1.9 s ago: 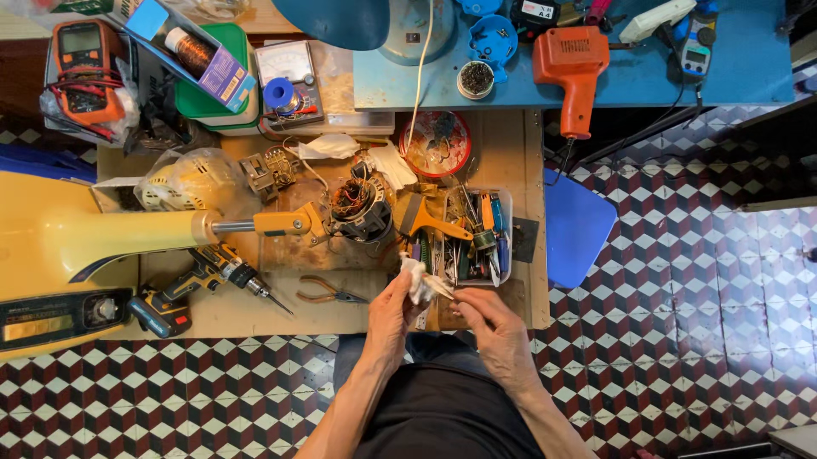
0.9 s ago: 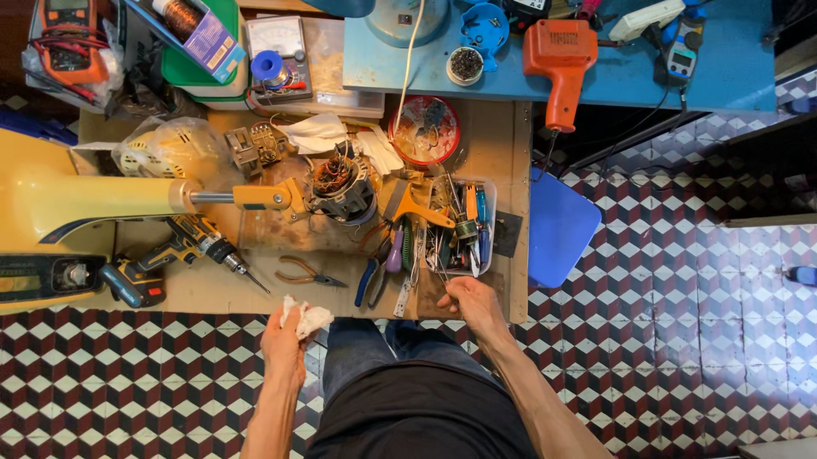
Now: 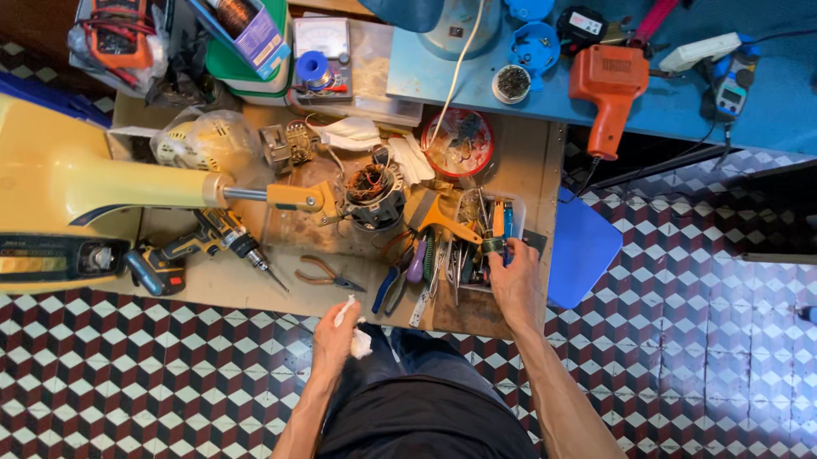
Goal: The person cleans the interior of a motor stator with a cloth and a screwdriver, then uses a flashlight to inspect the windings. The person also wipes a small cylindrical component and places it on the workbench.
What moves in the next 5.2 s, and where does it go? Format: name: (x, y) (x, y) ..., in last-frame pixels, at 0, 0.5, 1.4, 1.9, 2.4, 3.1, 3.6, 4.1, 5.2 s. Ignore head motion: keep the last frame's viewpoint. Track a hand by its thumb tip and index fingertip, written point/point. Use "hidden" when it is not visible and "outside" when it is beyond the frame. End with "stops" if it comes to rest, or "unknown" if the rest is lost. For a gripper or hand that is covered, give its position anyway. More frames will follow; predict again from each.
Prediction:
large white wiping cloth: (357, 338) (413, 341) (432, 306) (408, 287) (387, 324) (413, 276) (409, 284) hidden (405, 264)
long metal tweezers: hidden hidden hidden hidden hidden hidden hidden (476, 277) (522, 261)
cylindrical motor rotor with shaft: (494, 246) (499, 257) (457, 154) stops
paintbrush with yellow handle: (435, 215) (435, 215) (426, 227) (416, 239) (408, 272) (442, 230) (439, 240) (419, 234) (419, 234)
left hand: (358, 297)/(359, 296) (426, 309)/(423, 311) (449, 267)/(441, 276) (426, 277)/(409, 272) (416, 298)/(399, 293) (437, 261)/(430, 262) (430, 272)/(423, 262) (478, 257)/(475, 252) (393, 247)/(403, 214)
right hand: (492, 248)/(510, 235) (482, 258)/(501, 256) (446, 171)/(466, 158) (448, 206)/(447, 201) (410, 224)/(411, 201) (476, 299)/(483, 291) (468, 285)/(469, 293) (472, 277)/(467, 277) (492, 303)/(494, 263)

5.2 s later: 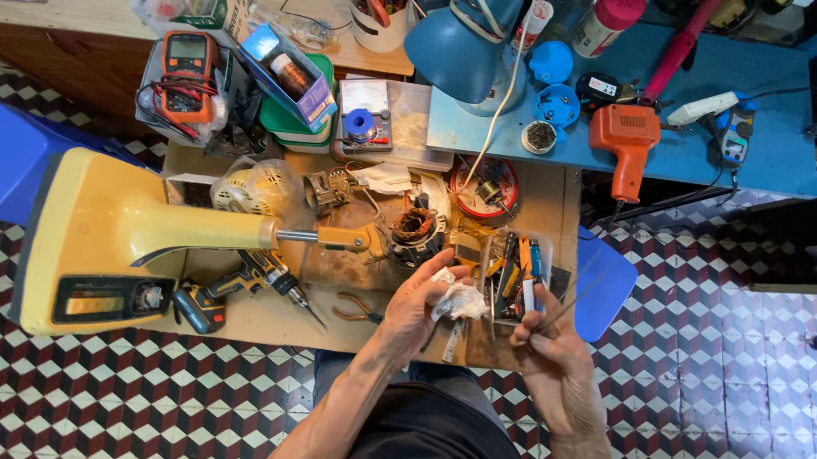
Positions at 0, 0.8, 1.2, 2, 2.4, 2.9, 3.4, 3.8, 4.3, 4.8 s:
large white wiping cloth: (457, 300) (391, 290) (419, 284) (423, 327) (358, 282) (383, 298) (368, 314) (371, 315) (379, 318) (384, 325)
small torn wad of white cloth: hidden hidden hidden (463, 329) (518, 341) (426, 293) (390, 295) (398, 298) (406, 308) (407, 315)
long metal tweezers: (571, 297) (453, 274) (474, 281) (486, 339) (542, 353) (443, 295) (403, 340) (407, 347) (416, 352) (419, 354)
left hand: (447, 284)/(451, 252) (385, 251)/(406, 278) (405, 285)/(417, 290) (416, 322)/(406, 342) (364, 266)/(349, 295) (401, 286)/(410, 285) (377, 298)/(381, 302) (383, 296)/(392, 300) (391, 300)/(400, 305) (398, 308)/(405, 318)
right hand: (546, 337)/(542, 298) (427, 289)/(430, 286) (472, 288)/(463, 278) (458, 321)/(450, 332) (516, 339)/(506, 341) (411, 295)/(412, 296) (399, 353)/(406, 330) (401, 358)/(406, 338) (414, 364)/(419, 349) (419, 364)/(422, 351)

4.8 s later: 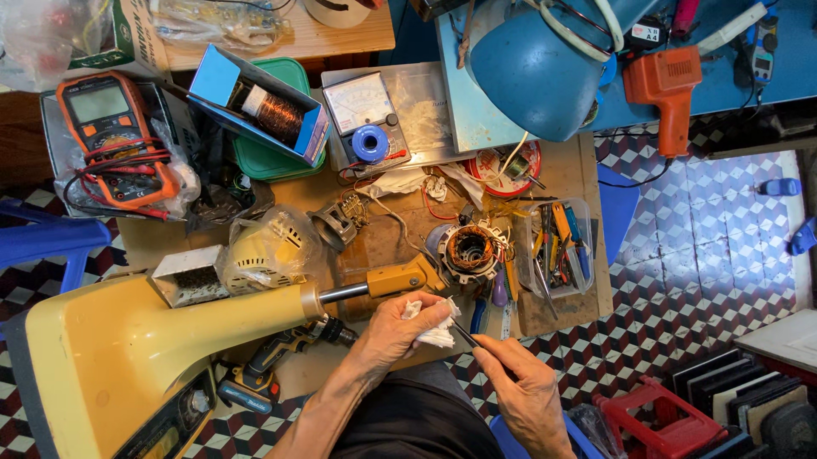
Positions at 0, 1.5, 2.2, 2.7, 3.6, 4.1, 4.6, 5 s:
large white wiping cloth: (431, 329) (449, 272) (425, 269) (419, 282) (439, 262) (449, 277) (464, 293) (463, 311)
small torn wad of white cloth: (451, 310) (508, 284) (498, 294) (487, 265) (455, 247) (461, 256) (484, 273) (483, 289)
long metal tweezers: (475, 344) (569, 329) (563, 335) (549, 300) (477, 290) (567, 287) (509, 300) (511, 310)
motor stator with copper windings: (471, 250) (471, 250) (471, 250) (471, 250) (471, 250) (471, 250) (478, 257) (480, 269)
left hand: (442, 309)/(447, 312) (467, 272)/(465, 258) (434, 258)/(433, 257) (414, 258)/(431, 257) (446, 262)/(443, 238) (452, 264)/(452, 252) (471, 283)/(475, 268) (475, 304)/(480, 286)
right hand: (480, 355)/(476, 340) (539, 306)/(538, 296) (533, 314)/(532, 304) (521, 282)/(519, 272) (455, 271)/(459, 258) (552, 275)/(538, 275) (514, 270)/(499, 274) (516, 284)/(504, 285)

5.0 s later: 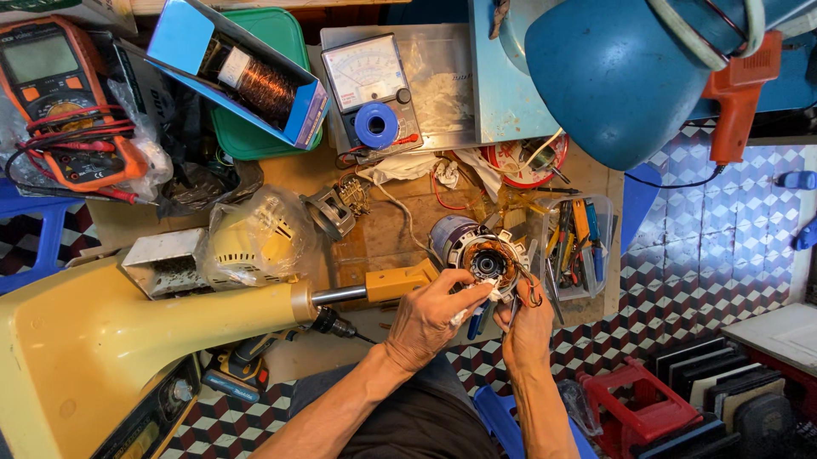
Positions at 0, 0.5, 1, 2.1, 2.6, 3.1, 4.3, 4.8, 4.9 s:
large white wiping cloth: (467, 310) (462, 295) (441, 279) hidden hidden hidden hidden hidden hidden
small torn wad of white cloth: (492, 288) (486, 269) (468, 255) (483, 248) (489, 260) (489, 259) (492, 252) stops
long metal tweezers: (516, 303) (664, 331) (554, 301) (517, 264) (507, 288) (519, 293) (517, 266) (514, 259) (516, 249)
motor stator with copper windings: (489, 264) (487, 257) (487, 257) (491, 248) (497, 257) (495, 256) (495, 251) stops
left hand: (481, 303)/(488, 284) (473, 281)/(476, 267) (444, 255)/(462, 260) (487, 291)/(456, 213) (487, 293)/(465, 228) (486, 292)/(466, 224) (492, 284)/(468, 216) (500, 284)/(471, 207) (501, 285)/(473, 206)
right hand: (525, 277)/(510, 277) (662, 317)/(641, 320) (522, 298)/(530, 277) (499, 263)/(500, 249) (496, 279)/(501, 265) (503, 275)/(502, 262) (509, 251)/(512, 248) (516, 270)/(513, 259) (537, 263)/(524, 250)

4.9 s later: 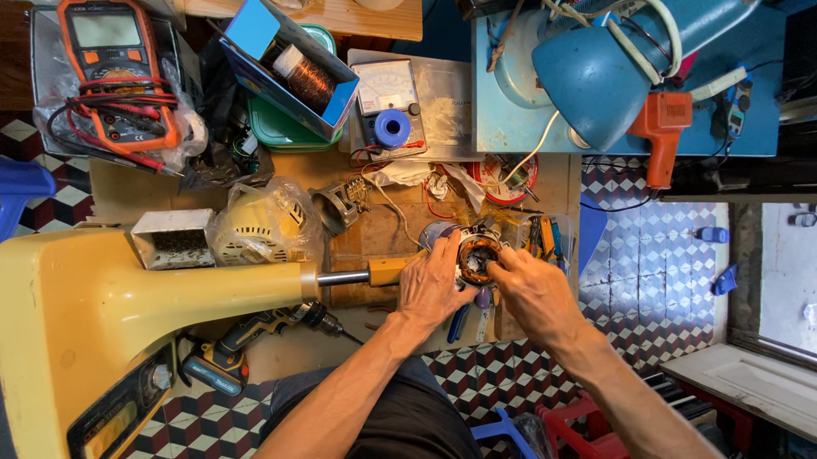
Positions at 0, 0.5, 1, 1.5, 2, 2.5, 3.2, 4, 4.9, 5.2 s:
large white wiping cloth: hidden hidden hidden hidden hidden hidden hidden hidden (448, 302) (461, 315)
small torn wad of white cloth: (475, 263) (476, 257) hidden hidden hidden hidden hidden (482, 264) (502, 280) (487, 285)
long metal tweezers: (492, 264) hidden hidden hidden hidden hidden hidden hidden (518, 315) (503, 319)
left hand: (479, 292)/(459, 221) (481, 286)/(458, 212) (484, 287)/(461, 215) (487, 286)/(461, 213) (484, 290)/(462, 217) (488, 285)/(464, 216) (491, 292)/(469, 221) (489, 295)/(467, 221) (461, 276)/(458, 262) (472, 285)/(476, 270)
right hand: (509, 276)/(498, 265) (512, 272)/(512, 268) (493, 259)/(502, 274) (498, 277)/(494, 267) (496, 256)/(492, 254) (502, 279)/(495, 265) (494, 266)/(498, 261) (515, 268)/(517, 266) (528, 336)/(526, 321) (512, 339)/(509, 324)

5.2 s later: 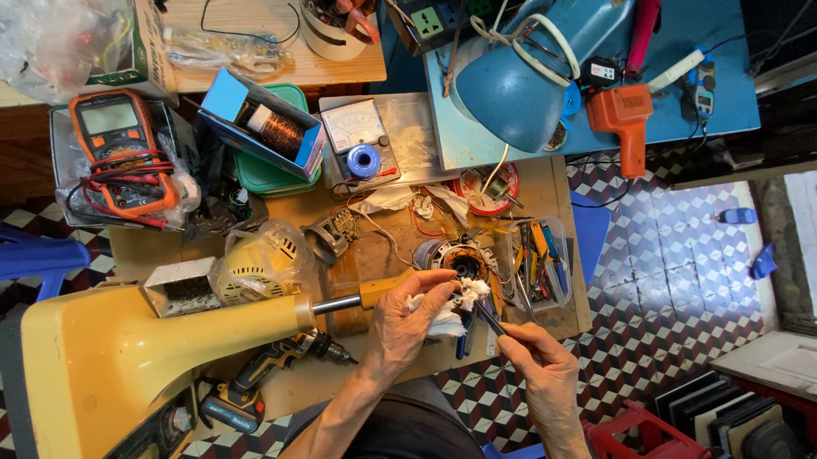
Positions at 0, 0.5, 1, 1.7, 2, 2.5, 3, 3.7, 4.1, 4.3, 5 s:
large white wiping cloth: (443, 323) (441, 318) (432, 301) (522, 199) (519, 143) (496, 144) (486, 140) (505, 237) (478, 269) (443, 275) (438, 354)
small torn wad of white cloth: (474, 292) (467, 293) (475, 289) (520, 293) (532, 283) (518, 274) (518, 265) (503, 248) (489, 254) (456, 251) (463, 334)
long metal tweezers: (494, 324) (486, 324) (491, 318) (528, 325) (542, 307) (529, 299) (530, 291) (520, 277) (493, 283) (474, 290) (498, 335)
left hand: (448, 291)/(453, 277) (451, 290)/(453, 287) (435, 275)/(441, 282) (528, 171)/(521, 176) (531, 105)/(517, 107) (509, 113)/(498, 114) (495, 110)/(484, 112) (503, 212)/(507, 217) (484, 248)/(493, 261) (449, 255)/(457, 256) (444, 332)/(444, 332)
right hand: (505, 342)/(501, 328) (498, 345)/(496, 329) (506, 338)/(501, 324) (531, 326)/(528, 314) (545, 299)/(540, 287) (531, 297)/(524, 293) (536, 293)/(529, 284) (537, 290)/(529, 280) (511, 293)/(499, 286) (496, 309)/(485, 301) (482, 344)/(479, 341)

